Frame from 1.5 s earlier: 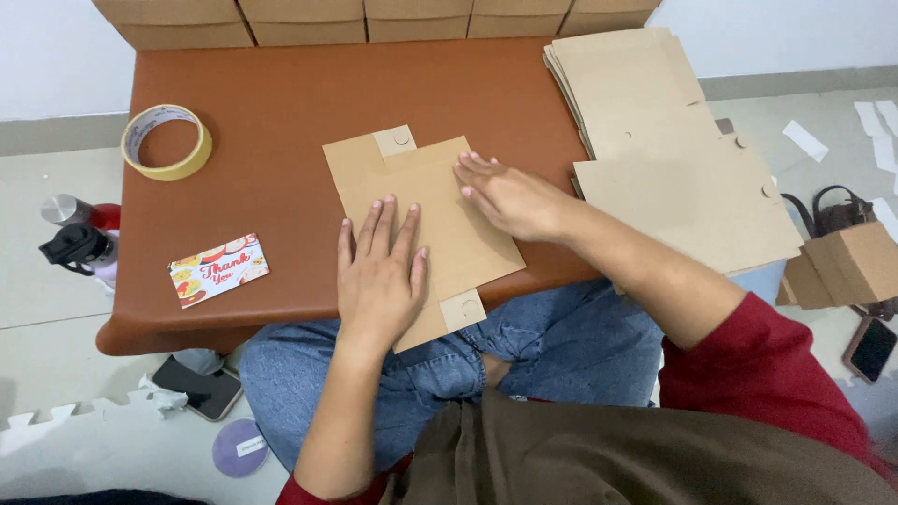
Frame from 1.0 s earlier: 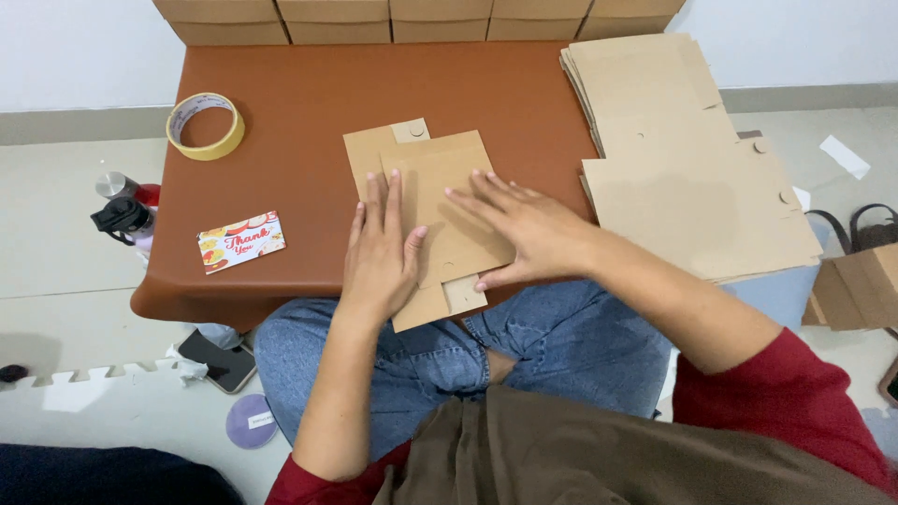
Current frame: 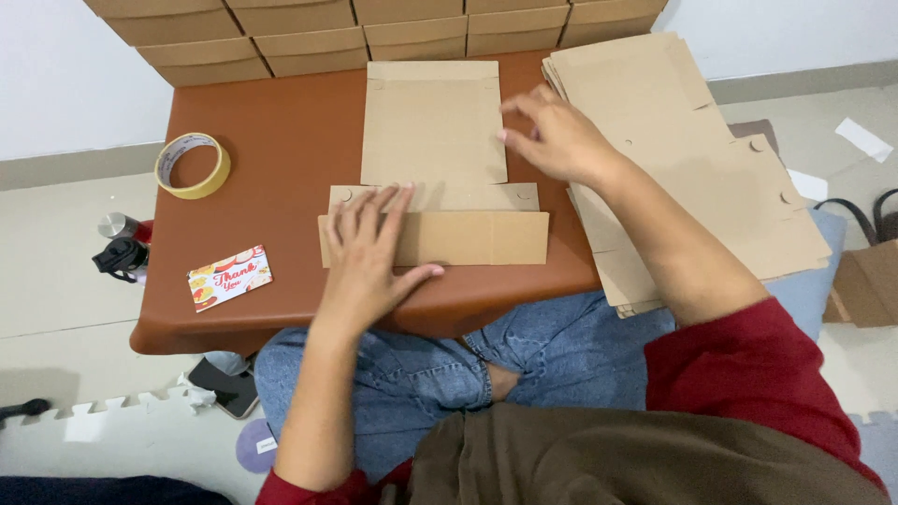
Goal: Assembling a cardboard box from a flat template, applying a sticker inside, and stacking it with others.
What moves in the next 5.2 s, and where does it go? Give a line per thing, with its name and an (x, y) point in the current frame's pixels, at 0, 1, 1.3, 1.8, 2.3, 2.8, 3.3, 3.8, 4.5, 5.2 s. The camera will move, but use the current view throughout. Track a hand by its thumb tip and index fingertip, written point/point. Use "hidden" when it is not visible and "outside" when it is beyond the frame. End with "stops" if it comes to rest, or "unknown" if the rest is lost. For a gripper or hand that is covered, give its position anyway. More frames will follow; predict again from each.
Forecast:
brown cardboard box template: (434, 175) (447, 190) (445, 193) (445, 191) (446, 193) (448, 187) (452, 184) (440, 180) (444, 225) (442, 221)
left hand: (449, 273)/(408, 183) (406, 302)/(418, 287) (443, 323)/(421, 273) (436, 317)/(437, 281) (379, 319)/(394, 316) (427, 308)/(443, 285) (437, 291)/(360, 239) (439, 261)/(419, 217) (433, 250)/(423, 220) (419, 199)/(404, 165)
right hand: (505, 135)/(507, 113) (559, 274)/(541, 267) (492, 321)/(471, 286) (474, 296)/(471, 248) (492, 314)/(470, 284) (494, 310)/(477, 290) (497, 295)/(550, 222) (494, 265)/(472, 224) (477, 249)/(469, 218) (488, 189)/(469, 167)

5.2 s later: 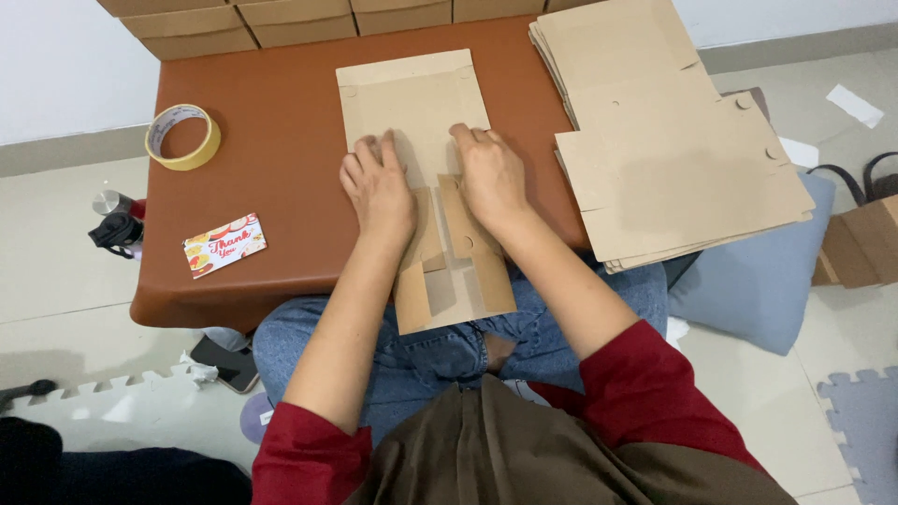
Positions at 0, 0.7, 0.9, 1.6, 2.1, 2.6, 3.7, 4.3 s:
brown cardboard box template: (428, 189) (432, 187) (434, 189) (456, 190) (462, 198) (350, 149) (386, 193) (380, 184)
left hand: (404, 169)/(388, 134) (431, 127)/(391, 111) (425, 116)/(386, 91) (369, 99)/(364, 58) (378, 92)/(367, 76) (199, 137)/(159, 113) (477, 235)/(482, 234) (473, 233)/(475, 229)
right hand: (471, 155)/(453, 134) (438, 142)/(450, 106) (431, 122)/(453, 88) (467, 71)/(462, 46) (457, 75)/(459, 56) (498, 90)/(492, 58) (534, 209)/(535, 204) (535, 215)/(528, 212)

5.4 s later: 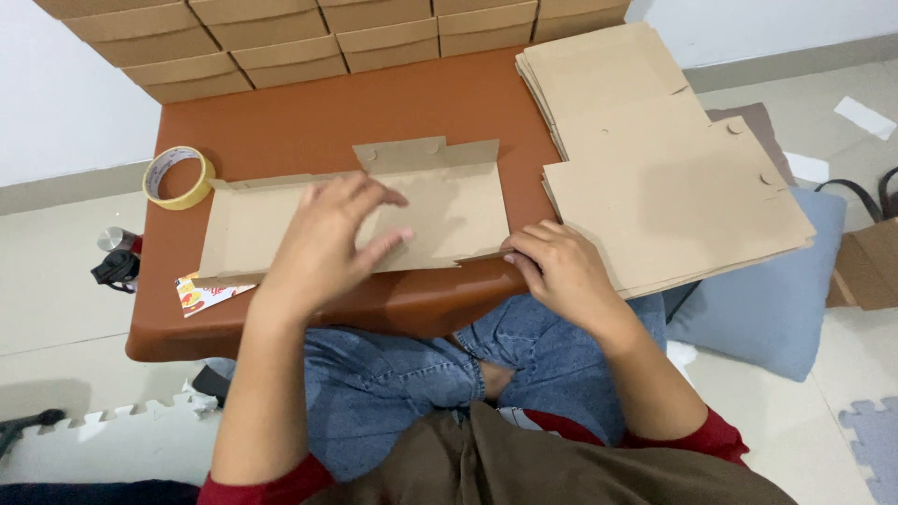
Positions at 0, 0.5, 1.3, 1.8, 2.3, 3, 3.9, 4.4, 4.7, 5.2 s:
brown cardboard box template: (362, 217) (334, 213) (322, 221) (319, 221) (327, 220) (347, 215) (355, 209) (364, 208) stops
left hand: (399, 237)/(401, 208) (419, 279)/(425, 283) (431, 270)/(442, 268) (430, 268)/(438, 276) (435, 260)/(433, 262) (428, 276)/(430, 287) (374, 308)/(368, 317) (371, 306)/(377, 308) stops
right hand: (513, 255)/(510, 258) (463, 252)/(461, 250) (452, 244)/(452, 250) (449, 249)/(450, 255) (452, 254)/(440, 243) (481, 169)/(463, 176) (399, 298)/(396, 298) (399, 300)/(410, 316) stops

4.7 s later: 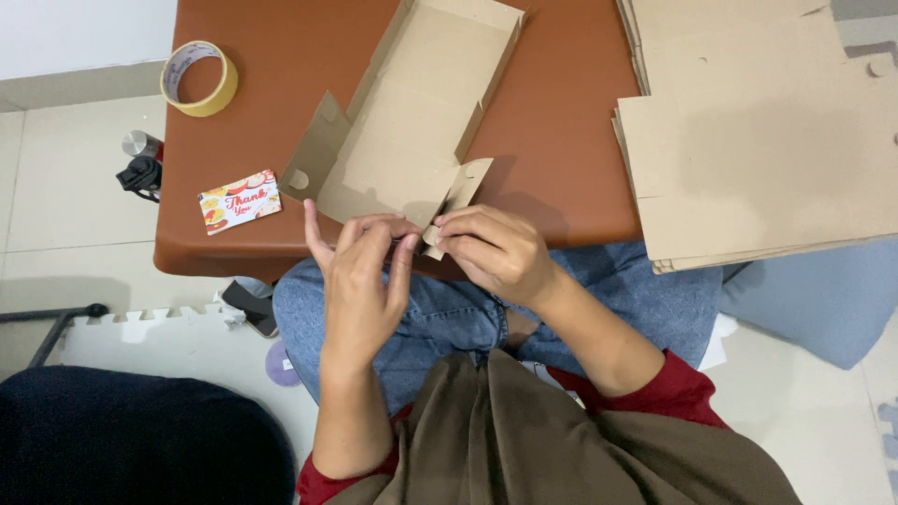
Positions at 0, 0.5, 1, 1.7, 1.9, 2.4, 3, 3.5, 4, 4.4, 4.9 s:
brown cardboard box template: (410, 123) (412, 122) (411, 122) (415, 122) (413, 121) (410, 120) (416, 123) (422, 123) (429, 107) stops
left hand: (412, 233)/(417, 236) (411, 229)/(415, 233) (411, 226)/(416, 232) (436, 252)/(418, 236) (431, 247)/(417, 234) (422, 240)/(412, 238) (414, 232)/(401, 234) (346, 208)/(340, 202) (425, 190)/(428, 193) (429, 188)/(428, 200) (428, 186)/(425, 203)
right hand: (437, 232)/(450, 251) (436, 228)/(448, 246) (434, 230)/(443, 249) (435, 226)/(443, 234) (430, 224)/(446, 229) (426, 219)/(416, 222) (409, 211)/(404, 223) (493, 176)/(470, 148) (474, 150)/(482, 143) (437, 170)/(446, 171) (435, 166)/(454, 171)

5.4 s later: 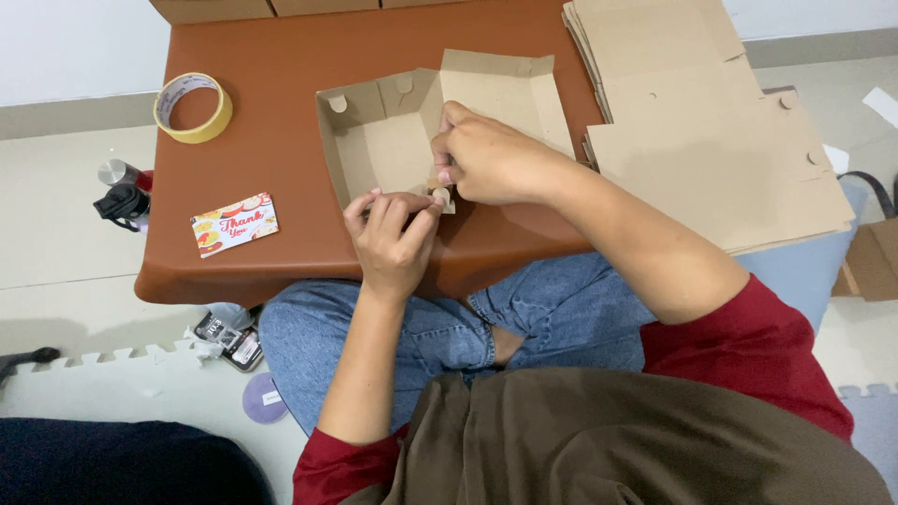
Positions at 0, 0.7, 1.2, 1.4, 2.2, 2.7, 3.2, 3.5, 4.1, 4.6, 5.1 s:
brown cardboard box template: (442, 126) (441, 122) (450, 121) (447, 121) (426, 154) (445, 175) (452, 178) (457, 180) (459, 180) (456, 177) (458, 162)
left hand: (434, 197)/(433, 213) (429, 196)/(429, 196) (435, 203)/(427, 181) (422, 195)/(422, 184) (371, 251)/(393, 223) (434, 232)/(428, 234) (475, 238)/(472, 234) (476, 235)/(478, 235) (479, 240)/(478, 236) (479, 233)/(475, 231) (478, 223)/(476, 211)
right hand: (443, 176)/(458, 183) (464, 166)/(438, 184) (451, 179)/(452, 178) (449, 182)/(442, 175) (493, 225)/(474, 206) (533, 243)/(518, 243) (489, 254)/(485, 251) (495, 256)/(498, 269) (495, 241)/(502, 256) (501, 245)/(500, 251) (504, 226)/(505, 225)

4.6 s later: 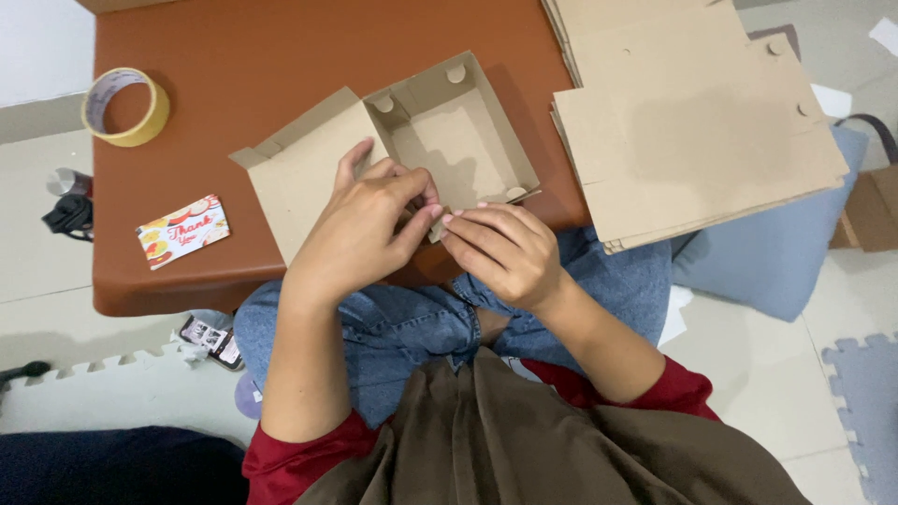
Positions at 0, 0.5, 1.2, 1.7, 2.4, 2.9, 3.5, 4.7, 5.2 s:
brown cardboard box template: (393, 161) (393, 145) (394, 159) (392, 153) (397, 160) (401, 161) (397, 161) (427, 191) (464, 148)
left hand: (428, 218)/(424, 216) (420, 208)/(416, 195) (352, 261)/(331, 215) (325, 264)/(319, 260) (354, 259)/(348, 264) (357, 249)/(354, 256) (363, 255)/(363, 254) (362, 289)/(368, 255) (508, 248)/(502, 239)
right hand: (440, 230)/(444, 236) (451, 208)/(450, 208) (462, 201)/(447, 204) (415, 235)/(404, 205) (378, 267)/(380, 276) (380, 264)/(378, 272) (375, 259)/(377, 268) (561, 227)/(543, 251) (534, 271)/(551, 256)

